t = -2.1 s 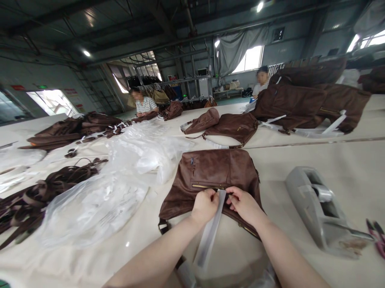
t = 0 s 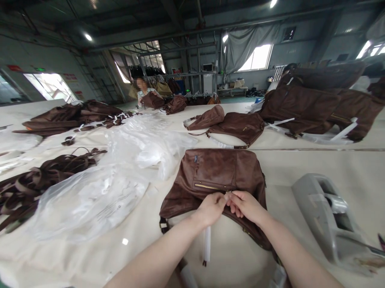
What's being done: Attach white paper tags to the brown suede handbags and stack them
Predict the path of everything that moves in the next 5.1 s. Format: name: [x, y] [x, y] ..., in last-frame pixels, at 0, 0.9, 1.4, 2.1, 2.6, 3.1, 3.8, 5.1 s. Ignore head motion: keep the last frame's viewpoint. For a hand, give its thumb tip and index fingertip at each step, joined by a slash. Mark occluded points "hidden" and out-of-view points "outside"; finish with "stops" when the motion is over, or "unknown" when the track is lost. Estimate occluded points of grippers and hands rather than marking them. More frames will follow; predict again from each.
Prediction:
white paper strip: [208, 237] [206, 229] [205, 231] [209, 232] [207, 234] [206, 230] [209, 239] [210, 242]
left hand: [227, 197]/[229, 207] [220, 195]/[224, 202] [220, 195]/[223, 202] [220, 198]/[225, 204] [221, 198]/[227, 204] [225, 199]/[222, 207] [223, 201]/[224, 205] [230, 207]/[238, 239]
right hand: [227, 193]/[228, 205] [381, 241]/[361, 238] outside [233, 193]/[234, 199] [222, 199]/[228, 208] [223, 200]/[223, 207] [232, 193]/[231, 208] [227, 201]/[223, 208]

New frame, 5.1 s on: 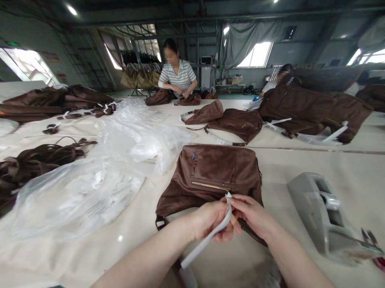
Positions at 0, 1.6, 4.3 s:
brown suede handbag: [215, 174] [222, 181] [229, 179]
white paper strip: [209, 238] [225, 227] [225, 227]
left hand: [230, 204]/[239, 235] [183, 175]/[179, 181] [195, 180]/[197, 178]
right hand: [229, 198]/[224, 204] [238, 201]/[240, 189] unknown

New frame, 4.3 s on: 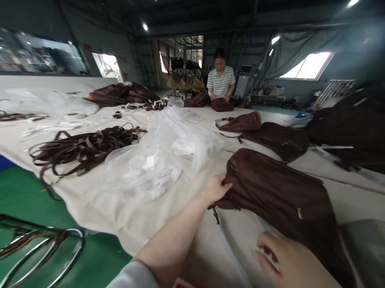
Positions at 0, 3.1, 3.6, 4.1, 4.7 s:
white paper strip: hidden hidden [247, 198] [269, 255] [219, 193]

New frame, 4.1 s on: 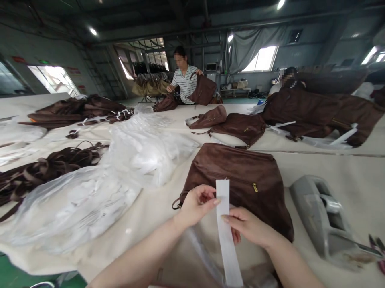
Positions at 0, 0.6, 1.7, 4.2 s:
white paper strip: [226, 232] [183, 190] [171, 196] hidden
left hand: [221, 201]/[217, 197] [171, 170]/[172, 171] [179, 179]/[180, 182] unknown
right hand: [221, 215]/[226, 230] [213, 204]/[211, 205] [213, 234]/[210, 244] [210, 202]/[215, 209]

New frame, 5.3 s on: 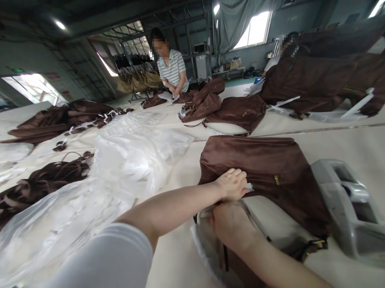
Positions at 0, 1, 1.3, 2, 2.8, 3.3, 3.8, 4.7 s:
brown suede handbag: [259, 172] [261, 164] [253, 172] stops
white paper strip: [248, 187] [178, 209] [178, 216] [189, 236] [187, 255] [169, 254] [187, 253] [200, 233]
left hand: [250, 192]/[244, 184] [190, 162]/[186, 174] [200, 195]/[197, 197] [212, 225]/[205, 223] [212, 214]/[203, 229] [212, 216]/[208, 230] [215, 204]/[207, 221] [222, 188]/[216, 191]
right hand: [213, 214]/[217, 219] [231, 182]/[234, 187] [228, 197]/[221, 192] [223, 195]/[224, 189] [213, 209]/[203, 201] [208, 212]/[204, 220] [219, 189]/[216, 201] [230, 178]/[229, 190]

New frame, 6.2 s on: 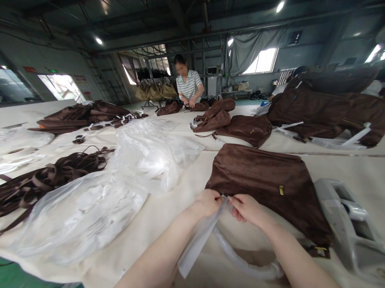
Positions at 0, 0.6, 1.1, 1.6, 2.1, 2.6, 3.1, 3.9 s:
white paper strip: [202, 238] [204, 256] [214, 243] [201, 240] [197, 229] [199, 228] [194, 232] [195, 236]
left hand: [223, 198]/[221, 208] [228, 207]/[227, 205] [227, 194]/[228, 206] [226, 203]/[224, 210] [221, 199]/[221, 207] [222, 198]/[221, 207] [222, 199]/[223, 208] [224, 202]/[225, 208]
right hand: [229, 198]/[229, 209] [228, 200]/[228, 208] [228, 196]/[229, 205] [229, 199]/[230, 209] [376, 227]/[379, 220] outside outside [224, 194]/[228, 205]

